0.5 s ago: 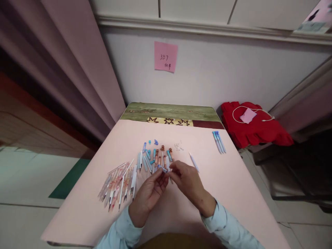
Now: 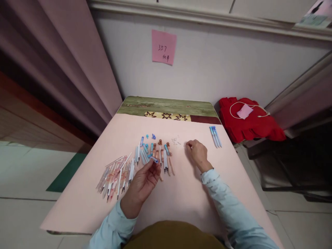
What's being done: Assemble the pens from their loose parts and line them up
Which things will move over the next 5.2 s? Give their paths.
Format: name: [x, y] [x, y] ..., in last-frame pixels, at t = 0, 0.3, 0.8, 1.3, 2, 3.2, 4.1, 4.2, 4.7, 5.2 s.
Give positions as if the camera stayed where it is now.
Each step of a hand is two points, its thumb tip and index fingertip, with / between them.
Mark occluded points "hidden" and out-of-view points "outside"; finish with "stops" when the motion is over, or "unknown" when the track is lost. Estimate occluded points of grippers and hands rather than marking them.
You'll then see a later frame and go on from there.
short blue upper pen barrel: [154, 159] [156, 160] [152, 157] [159, 160] [161, 163] [159, 160] [156, 160] stops
long pale blue pen barrel: [190, 156] [190, 156] [190, 156] [190, 156] [190, 156] [174, 167] [169, 168] [169, 168] [171, 167] [169, 166]
left hand: [154, 162]/[153, 160] [154, 162]/[153, 160] [151, 160]/[151, 158] [158, 162]/[158, 161] [161, 164]/[160, 164] [157, 162]/[157, 160] [162, 163]/[161, 162] [162, 164]/[161, 163] [164, 163]/[163, 163] [164, 164]/[165, 164]
right hand: [189, 145]/[187, 146] [181, 138]/[179, 139] [177, 138]/[176, 139] [166, 162]/[163, 162] [166, 166]/[163, 166] [177, 170]/[176, 168] [174, 171]/[173, 169] [174, 171]/[172, 169] [175, 172]/[176, 163] [175, 169]/[174, 174]

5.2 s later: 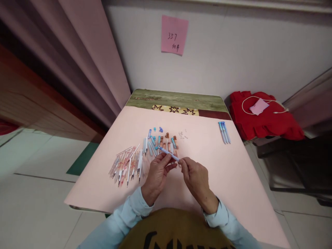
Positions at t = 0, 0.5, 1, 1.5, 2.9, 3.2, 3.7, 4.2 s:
short blue upper pen barrel: [163, 149] [161, 147] [162, 147] [164, 149] [168, 150] stops
long pale blue pen barrel: [175, 158] [174, 160] [174, 160] [176, 162] [176, 164] [175, 166] [176, 169] [176, 171]
left hand: [171, 155]/[172, 155] [167, 151]/[168, 152] [168, 152]/[168, 153] [171, 153]/[173, 155] [173, 156]/[175, 158] [174, 157]/[175, 161] [175, 158]/[178, 164] [175, 158]/[179, 164]
right hand: [182, 160]/[180, 165] [176, 166]/[179, 168] [175, 165]/[177, 166] [183, 161]/[177, 173] [175, 168]/[174, 172] [174, 170]/[175, 173] [176, 169]/[172, 176] [177, 169]/[172, 176]

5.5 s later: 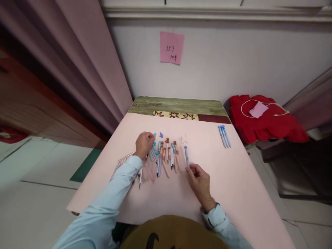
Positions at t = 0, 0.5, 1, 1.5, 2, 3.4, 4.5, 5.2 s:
short blue upper pen barrel: [186, 150] [186, 150] [178, 154] stops
dark blue pen topper: [161, 136] [167, 140] [174, 145] [175, 147] stops
left hand: [153, 138]/[154, 139] [161, 137]/[164, 138] [173, 145]/[174, 143] [173, 146]/[174, 144] [176, 147]/[175, 146] stops

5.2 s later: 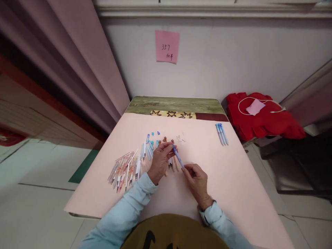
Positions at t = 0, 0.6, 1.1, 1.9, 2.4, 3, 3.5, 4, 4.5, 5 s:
short blue upper pen barrel: [176, 152] [226, 130] stops
long pale blue pen barrel: [181, 163] [229, 140] [226, 137] stops
dark blue pen topper: [173, 146] [225, 125] stops
left hand: [173, 145]/[173, 145] [177, 183]/[179, 185] [179, 188]/[182, 187] [179, 187]/[182, 188] [179, 187]/[182, 188] [179, 187]/[182, 188] [179, 187]/[182, 188] [180, 188]/[181, 191] [179, 191]/[181, 191] [166, 178]/[168, 177]
right hand: [184, 169]/[185, 169] [232, 146]/[232, 147] [230, 137]/[231, 139] [232, 136]/[231, 138] [230, 138]/[230, 139] [223, 138]/[225, 140] [222, 138]/[225, 140] [199, 149]/[198, 154] [186, 161]/[186, 164] [186, 162]/[186, 165]

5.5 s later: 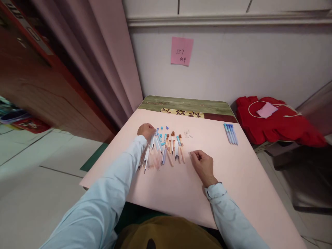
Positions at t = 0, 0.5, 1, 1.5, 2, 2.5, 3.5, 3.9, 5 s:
short blue upper pen barrel: [157, 131] [157, 127] [157, 123] [163, 129] [148, 126] [141, 125] [159, 129] [158, 128] [170, 133]
long pale blue pen barrel: [164, 156] [164, 156] [164, 156] [164, 156] [164, 156] [164, 156] [184, 150] [190, 148] [191, 145]
left hand: [155, 130]/[153, 131] [162, 130]/[157, 131] [159, 120]/[157, 123] [164, 127]/[164, 127] [148, 126]/[149, 122] [140, 126]/[140, 121] [159, 130]/[160, 126] [158, 128]/[158, 125] [169, 133]/[170, 128]
right hand: [192, 153]/[192, 158] [192, 151]/[192, 156] [192, 152]/[192, 157] [191, 152]/[191, 156] [190, 151]/[191, 156] [191, 152]/[190, 156] [168, 160]/[162, 158] [191, 149]/[191, 150] [192, 138]/[193, 137]

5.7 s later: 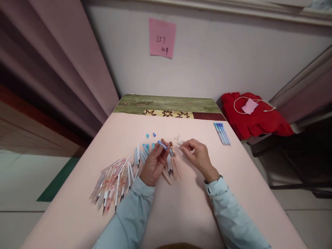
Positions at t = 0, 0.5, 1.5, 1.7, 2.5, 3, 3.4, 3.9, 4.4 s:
short blue upper pen barrel: [162, 145] [164, 147] [161, 146] [162, 146] [160, 145] [163, 146] [165, 148] [168, 149] [165, 148]
small white plastic pen insert: [179, 145] [172, 151] hidden hidden hidden hidden hidden hidden hidden
tiny metal spring: hidden hidden hidden hidden [184, 142] [175, 147] [172, 151] hidden hidden
left hand: [162, 146]/[162, 140] [166, 148]/[165, 144] [160, 148]/[161, 141] [161, 147]/[162, 141] [160, 147]/[161, 140] [162, 147]/[162, 141] [168, 148]/[165, 145] [167, 149]/[167, 147] [163, 149]/[164, 144]
right hand: [181, 148]/[182, 150] [177, 153]/[178, 156] [190, 144]/[188, 143] [188, 144]/[185, 141] [189, 142]/[187, 143] [178, 148]/[178, 151] [175, 152]/[176, 156] [177, 150]/[179, 155] [193, 159]/[193, 160]

